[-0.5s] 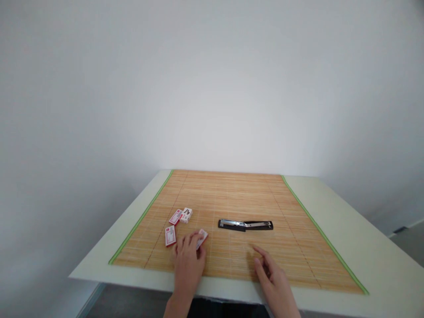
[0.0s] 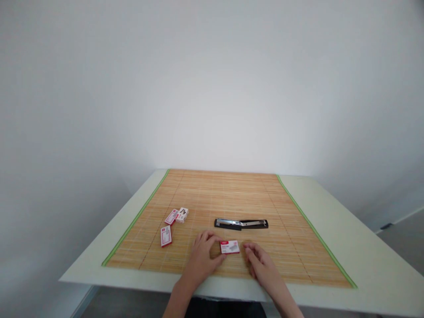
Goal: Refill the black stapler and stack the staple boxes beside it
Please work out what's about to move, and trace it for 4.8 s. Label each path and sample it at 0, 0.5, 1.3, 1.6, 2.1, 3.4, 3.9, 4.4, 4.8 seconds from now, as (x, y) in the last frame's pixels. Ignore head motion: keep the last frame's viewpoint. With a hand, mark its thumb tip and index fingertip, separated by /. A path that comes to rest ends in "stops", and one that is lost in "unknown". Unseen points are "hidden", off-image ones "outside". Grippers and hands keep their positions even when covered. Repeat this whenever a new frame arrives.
black stapler: (241, 224) (241, 224) (241, 224) (241, 224) (241, 224) (241, 226) (244, 233) stops
red and white staple box: (230, 246) (229, 247) (223, 247) (221, 246) (229, 247) (232, 248) stops
strip of metal staples: hidden hidden hidden hidden hidden (229, 239) (223, 232) stops
left hand: (223, 256)/(224, 242) (225, 257)/(223, 240) (220, 254)/(219, 242) (220, 254)/(220, 242) (220, 255)/(220, 242) (222, 233)/(221, 224) (223, 241)/(223, 231) stops

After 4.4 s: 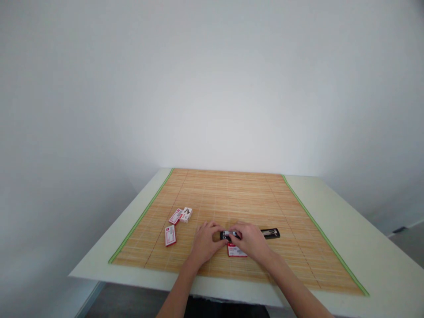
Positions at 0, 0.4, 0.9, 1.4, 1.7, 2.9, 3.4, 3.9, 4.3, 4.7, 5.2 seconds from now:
black stapler: (249, 235) (249, 235) (249, 235) (244, 235) (230, 233) (249, 239) (243, 239) (239, 240) stops
red and white staple box: (237, 251) (237, 251) (237, 251) (237, 251) (237, 251) (222, 248) (227, 245) (230, 249) stops
red and white staple box: (170, 235) (170, 235) (170, 235) (170, 235) (170, 235) (170, 235) (170, 235) (170, 235) (170, 235) (170, 236) (224, 244)
left hand: (227, 242)/(227, 232) (228, 241)/(226, 232) (228, 241)/(226, 232) (228, 241)/(226, 232) (228, 242)/(226, 234) (228, 260)/(226, 235) (231, 267)/(229, 231) (232, 261)/(234, 244) (236, 271)/(230, 233) (177, 242)/(173, 220) (224, 257)/(228, 233)
right hand: (231, 234)/(229, 233) (237, 236)/(237, 239) (280, 221)/(278, 215) (258, 221)/(257, 221) (224, 227)/(228, 228) (253, 232)/(248, 228) (247, 236)/(242, 238) (243, 236)/(238, 239) (245, 236)/(241, 235) (251, 235)/(246, 233) (245, 239)/(243, 233)

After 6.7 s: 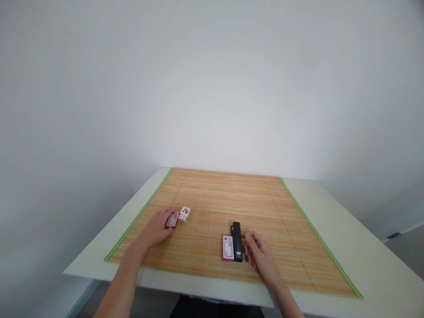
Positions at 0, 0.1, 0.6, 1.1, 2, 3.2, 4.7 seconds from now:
black stapler: (237, 241) (237, 241) (237, 241) (237, 241) (237, 240) (237, 241) (291, 237)
red and white staple box: (172, 219) (170, 223) (225, 246) (229, 246) (228, 246) (228, 246) (285, 240)
small white staple box with dark picture: (184, 214) (184, 214) (184, 214) (184, 214) (222, 223) (227, 228) (277, 225)
left hand: (170, 227)/(177, 210) (169, 230)/(175, 214) (224, 260)/(231, 236) (233, 265)/(236, 237) (220, 219)/(220, 219) (227, 239)/(227, 231) (287, 246)/(289, 232)
right hand: (249, 235)/(244, 241) (248, 235)/(244, 241) (243, 240)/(240, 236) (243, 240)/(239, 236) (237, 255)/(245, 233) (232, 262)/(238, 236) (294, 256)/(290, 237)

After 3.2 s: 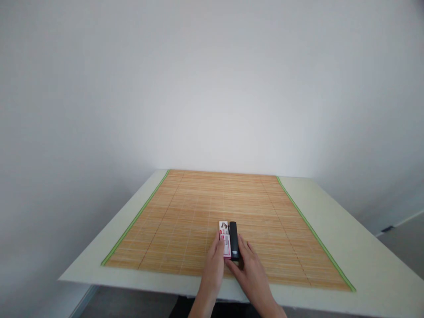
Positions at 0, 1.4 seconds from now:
black stapler: (234, 240) (286, 234)
red and white staple box: (225, 246) (280, 237)
small white staple box with dark picture: (223, 228) (272, 223)
left hand: (224, 238)/(224, 230) (282, 243)/(284, 229)
right hand: (230, 261)/(235, 235) (289, 252)/(285, 234)

